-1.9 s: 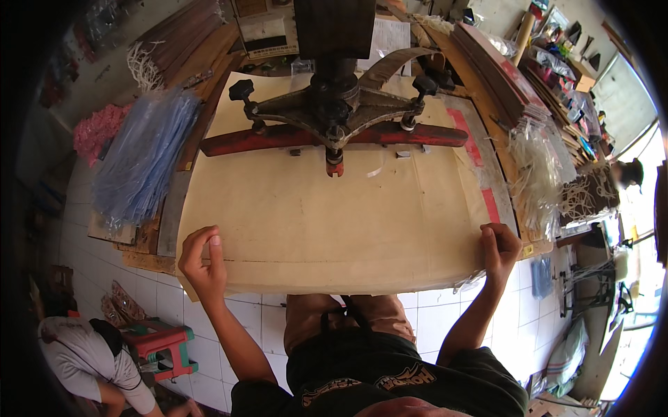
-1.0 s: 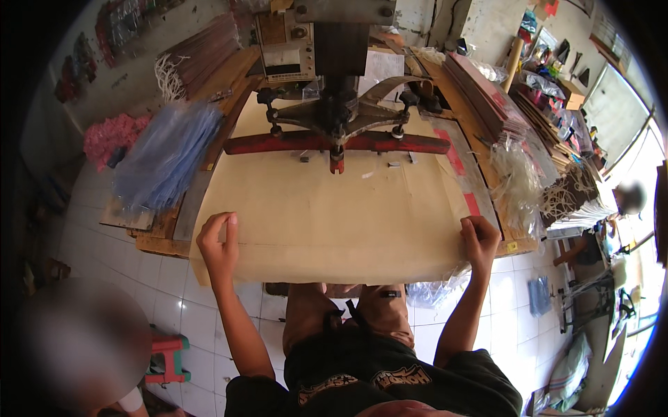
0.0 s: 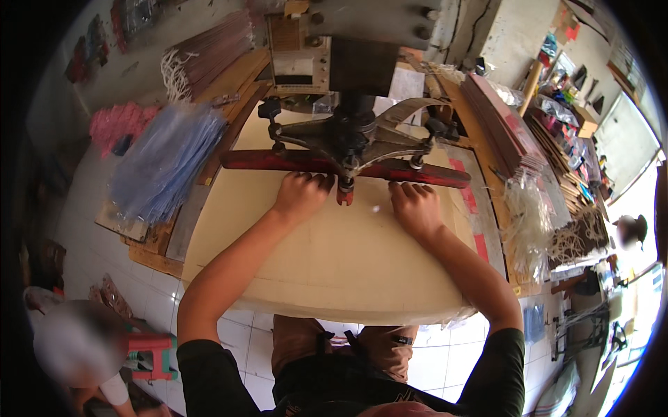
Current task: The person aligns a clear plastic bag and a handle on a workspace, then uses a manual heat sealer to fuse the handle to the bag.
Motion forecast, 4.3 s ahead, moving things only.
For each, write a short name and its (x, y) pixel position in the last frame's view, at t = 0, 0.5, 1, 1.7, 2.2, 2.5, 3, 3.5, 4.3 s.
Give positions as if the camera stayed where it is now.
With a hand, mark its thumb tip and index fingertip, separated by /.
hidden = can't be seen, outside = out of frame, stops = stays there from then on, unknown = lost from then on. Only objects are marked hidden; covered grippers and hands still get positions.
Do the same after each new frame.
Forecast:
clear plastic bag with handle: (360, 181) (361, 188) (355, 194) (351, 207) (350, 210) (353, 225) (374, 317) (397, 234) (381, 191)
left hand: (324, 185)/(322, 181) (326, 193)/(327, 189) (317, 198)/(318, 195) (313, 219)/(323, 211) (312, 213)/(322, 207) (308, 238)/(322, 226) (287, 266)/(327, 152) (285, 202)/(352, 63) (316, 112)/(329, 60)
right hand: (399, 197)/(395, 184) (398, 197)/(396, 195) (396, 206)/(390, 201) (390, 236)/(390, 231) (386, 237)/(387, 235) (398, 264)/(400, 262) (501, 247)/(500, 224) (491, 195)/(487, 179) (536, 174)/(471, 143)

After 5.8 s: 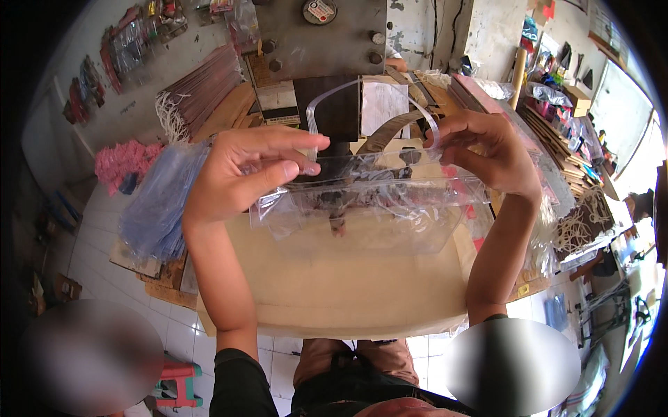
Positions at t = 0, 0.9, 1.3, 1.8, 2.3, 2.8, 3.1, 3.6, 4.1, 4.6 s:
clear plastic bag with handle: (367, 204) (395, 195) (403, 200) (398, 199) (395, 198) (389, 194) (371, 192) (361, 193) stops
left hand: (291, 171)/(314, 138) (291, 181)/(308, 131) (280, 175)/(290, 125) (284, 173)/(293, 125) (280, 167)/(288, 120) (285, 170)/(299, 126) (297, 170)/(313, 125) (303, 163)/(319, 121) (303, 159)/(318, 120) (312, 158)/(324, 121)
right hand: (454, 153)/(432, 134) (443, 147)/(430, 133) (440, 144)/(428, 130) (435, 143)/(423, 130) (432, 140)/(418, 129) (429, 141)/(417, 128) (440, 141)/(429, 130) (434, 151)/(428, 137) (432, 149)/(432, 141) (434, 153)/(434, 141)

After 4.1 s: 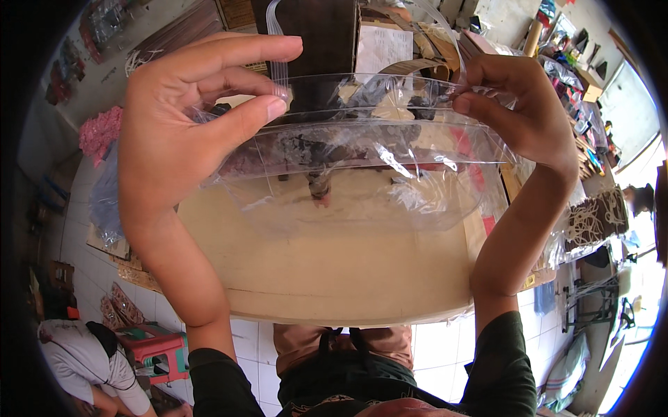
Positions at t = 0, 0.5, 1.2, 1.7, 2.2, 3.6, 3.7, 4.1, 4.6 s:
clear plastic bag with handle: (355, 156) (358, 158) (356, 174) (359, 193) (380, 189) (363, 177) (365, 178) (370, 174) (289, 110)
left hand: (264, 107)/(287, 47) (276, 105)/(297, 48) (256, 92)/(303, 49) (262, 104)/(301, 47) (272, 115)/(289, 41) (231, 158)/(249, 87) (235, 167)/(256, 99) (226, 155)/(249, 103) (144, 97)/(136, 31)
right hand: (458, 103)/(458, 93) (462, 108)/(461, 92) (474, 102)/(465, 89) (479, 108)/(469, 98) (466, 86)/(450, 91) (479, 69)/(470, 63) (477, 70)/(470, 63) (498, 67)/(478, 49) (513, 172)/(501, 26)

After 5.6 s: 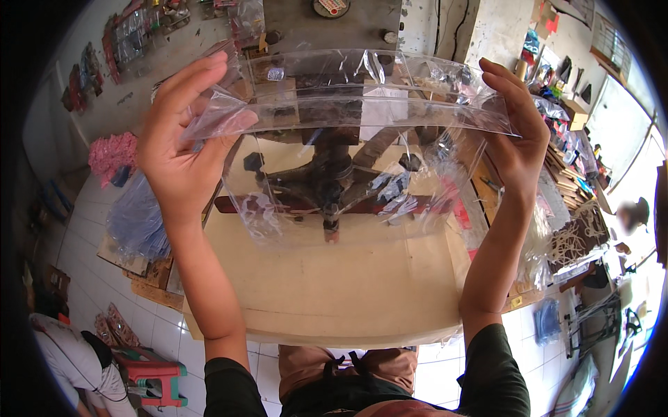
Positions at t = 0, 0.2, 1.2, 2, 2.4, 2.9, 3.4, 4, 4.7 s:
clear plastic bag with handle: (350, 144) (355, 148) (370, 165) (370, 162) (382, 247) (320, 291) (343, 312) (348, 310) (305, 229)
left hand: (242, 111)/(220, 63) (245, 112)/(228, 61) (256, 118)/(241, 81) (247, 99)/(249, 98) (177, 161)/(221, 180) (273, 184)/(263, 193) (401, 231)/(393, 197) (374, 291)/(376, 244) (312, 345)/(315, 293)
right hand: (477, 114)/(484, 76) (481, 117)/(486, 90) (504, 114)/(496, 96) (502, 108)/(494, 101) (556, 148)/(538, 157) (435, 308)/(430, 306) (406, 244)/(391, 192) (384, 226)/(382, 219) (487, 191)/(475, 183)

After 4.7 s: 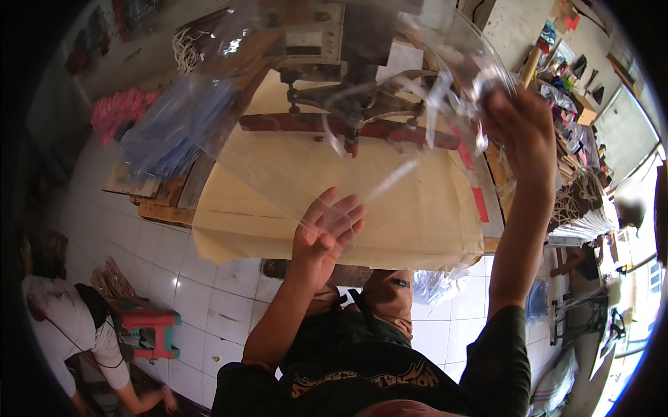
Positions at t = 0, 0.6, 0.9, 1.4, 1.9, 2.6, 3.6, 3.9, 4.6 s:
clear plastic bag with handle: (344, 115) (376, 223) (377, 225) (379, 215) (379, 224) (376, 231) stops
left hand: (333, 235)/(336, 194) (334, 285)/(317, 263) (332, 275)/(311, 258) (328, 267)/(321, 245) (333, 280)/(327, 274) (324, 292)/(322, 279) (335, 289)/(331, 270) (335, 287)/(330, 276) (324, 279)/(324, 265)
right hand: (494, 98)/(484, 95) (439, 273)/(439, 267) (445, 272)/(444, 267) (453, 256)/(451, 251) (456, 261)/(453, 257) (456, 262)/(452, 257) (451, 267)/(447, 263) (451, 267)/(448, 263) (450, 270)/(441, 266)

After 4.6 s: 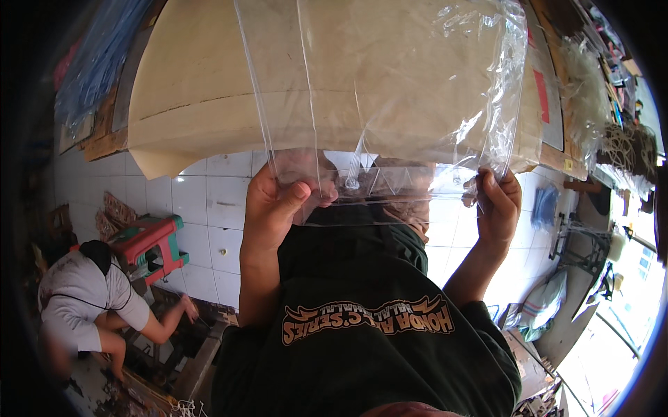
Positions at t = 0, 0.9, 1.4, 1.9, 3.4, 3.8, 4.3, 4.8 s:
clear plastic bag with handle: (384, 109) (372, 104) (365, 141) (367, 120) (373, 94) (375, 91) (368, 72) (367, 11)
left hand: (305, 188)/(307, 158) (273, 209)/(271, 197) (275, 215)/(277, 215) (266, 195)/(264, 190) (267, 187)/(259, 178) (275, 189)/(266, 179) (252, 135)/(248, 129) (259, 14)/(256, 26)
right hand: (491, 175)/(479, 165) (488, 208)/(483, 197) (481, 214)/(477, 203) (487, 193)/(484, 182) (487, 165)/(485, 155) (496, 154)/(489, 151) (485, 142)/(477, 138) (485, 46)/(475, 51)

